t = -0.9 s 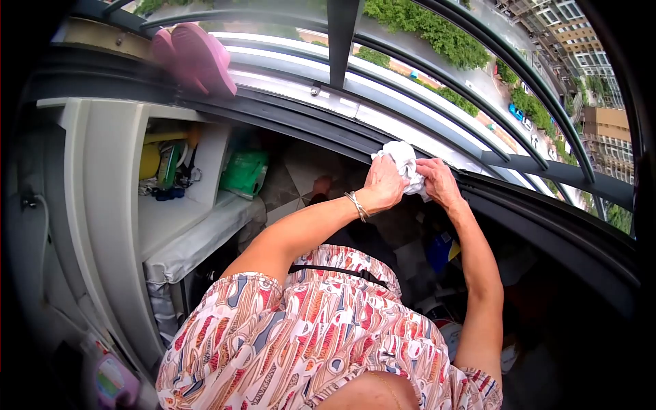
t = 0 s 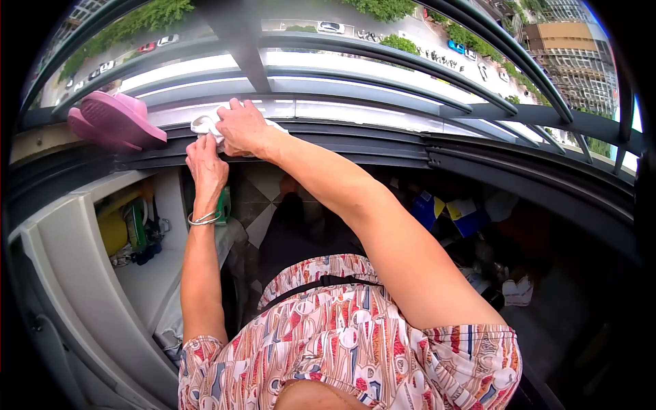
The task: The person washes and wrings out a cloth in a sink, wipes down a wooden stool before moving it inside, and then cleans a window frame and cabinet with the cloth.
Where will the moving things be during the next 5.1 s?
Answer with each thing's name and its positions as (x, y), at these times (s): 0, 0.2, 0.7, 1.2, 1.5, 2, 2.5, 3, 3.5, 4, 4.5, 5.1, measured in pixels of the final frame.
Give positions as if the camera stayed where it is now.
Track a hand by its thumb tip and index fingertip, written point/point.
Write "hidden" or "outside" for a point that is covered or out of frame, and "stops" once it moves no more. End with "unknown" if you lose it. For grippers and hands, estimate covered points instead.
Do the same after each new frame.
white cloth: (217, 128) (257, 120) (398, 134) (372, 164) (385, 149) (384, 168) (188, 196) (170, 163) (117, 203) (119, 182) (153, 175) (199, 167)
left hand: (215, 155)/(214, 136) (260, 154)/(263, 137) (379, 185)/(393, 164) (307, 194)/(309, 186) (316, 177)/(317, 171) (331, 177)/(356, 178) (165, 204)/(167, 191) (152, 167)/(162, 156) (103, 219)/(96, 202) (100, 186)/(99, 196) (145, 171)/(140, 175) (184, 161)/(181, 166)
right hand: (231, 141)/(229, 131) (280, 138)/(277, 129) (411, 147)/(404, 136) (351, 163)/(338, 146) (356, 167)/(344, 151) (395, 172)/(384, 146) (330, 202)/(324, 191) (351, 207)/(347, 200) (306, 197)/(302, 189) (306, 205)/(302, 198) (291, 205)/(288, 200) (304, 186)/(302, 182)

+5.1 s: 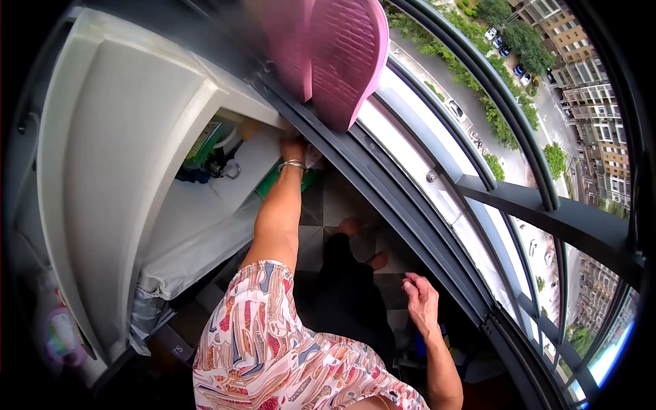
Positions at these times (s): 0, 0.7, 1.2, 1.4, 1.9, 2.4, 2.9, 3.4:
white cloth: (312, 155) (262, 150) (246, 162) (255, 185) (226, 184) (269, 154) (271, 217) (143, 286)
left hand: (305, 136)/(296, 137) (288, 137)/(272, 122) (270, 171)/(258, 155) (261, 194)/(249, 180) (234, 189)/(225, 181) (279, 148)/(264, 140) (234, 217)/(246, 204) (124, 287)/(137, 298)
right hand: (409, 283)/(408, 276) (404, 281)/(404, 271) (423, 264)/(411, 254) (422, 264)/(409, 253) (419, 268)/(412, 255) (414, 270)/(410, 256) stops

